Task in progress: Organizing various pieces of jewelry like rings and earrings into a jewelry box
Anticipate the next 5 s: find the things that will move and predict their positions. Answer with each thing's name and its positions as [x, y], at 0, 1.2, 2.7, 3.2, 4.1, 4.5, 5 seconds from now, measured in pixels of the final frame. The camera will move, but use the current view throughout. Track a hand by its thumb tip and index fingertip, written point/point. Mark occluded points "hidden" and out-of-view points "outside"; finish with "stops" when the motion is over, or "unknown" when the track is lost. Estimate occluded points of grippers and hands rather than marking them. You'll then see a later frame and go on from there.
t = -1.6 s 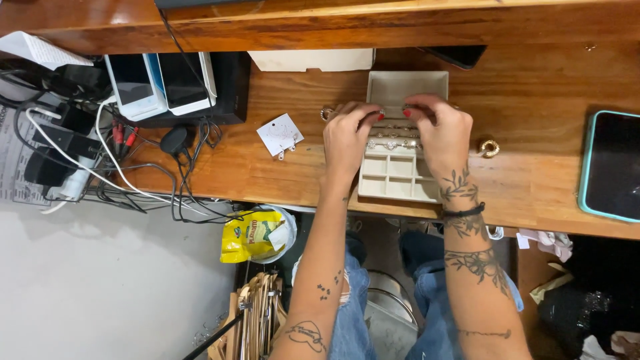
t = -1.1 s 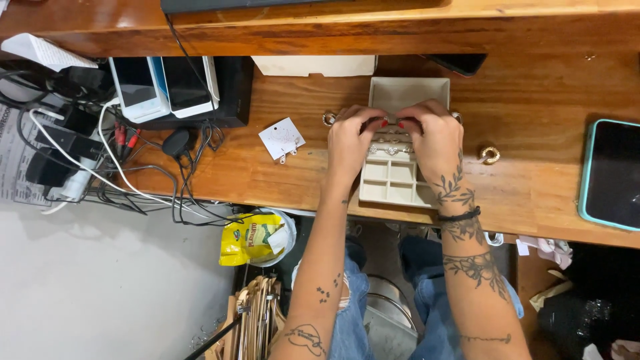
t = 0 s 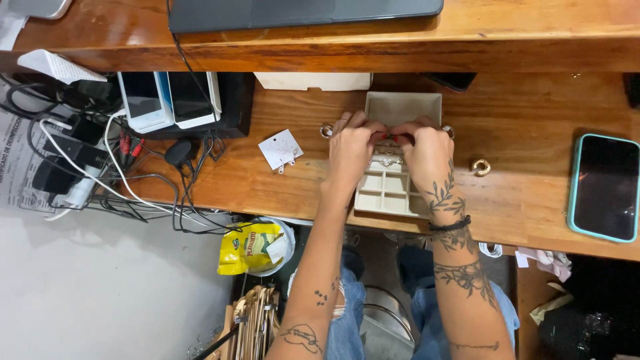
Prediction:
thin metal ring: [448, 132] [448, 132] hidden [451, 131] [412, 139] stops
left hand: [382, 133]/[385, 133] [381, 139]/[385, 138] [382, 135]/[385, 130] [377, 132]/[380, 124] [321, 145]/[315, 134] [334, 142]/[318, 128] [334, 139]/[325, 130]
right hand: [399, 137]/[393, 132] [397, 138]/[391, 131] [444, 114]/[441, 105] [450, 136]/[453, 123] [411, 142]/[408, 137] [412, 139]/[406, 136] [416, 139]/[409, 130]

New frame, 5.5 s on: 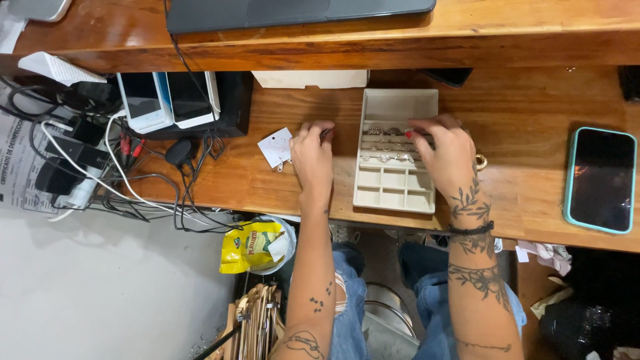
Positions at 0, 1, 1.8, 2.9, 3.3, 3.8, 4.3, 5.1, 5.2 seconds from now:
chunky silver ring: [325, 133] [451, 113] [424, 132] hidden hidden hidden hidden hidden hidden
left hand: [331, 133]/[332, 128] [379, 133]/[376, 113] [393, 147]/[391, 132] stops
right hand: [413, 136]/[409, 122] [459, 120]/[454, 103] [430, 132]/[424, 122] [415, 124]/[408, 111] [409, 130]/[406, 121] [411, 131]/[406, 124] [410, 134]/[411, 126] [409, 133]/[402, 125] [408, 131]/[404, 126]

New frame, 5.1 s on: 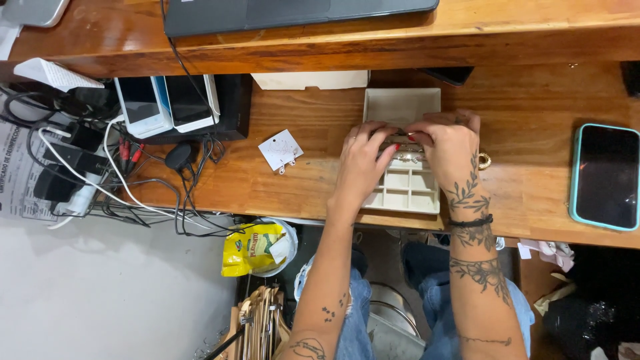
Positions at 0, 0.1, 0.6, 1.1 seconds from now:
right hand: [412, 134]/[405, 126] [411, 131]/[406, 127] [418, 135]/[412, 131] [494, 126]/[492, 118]

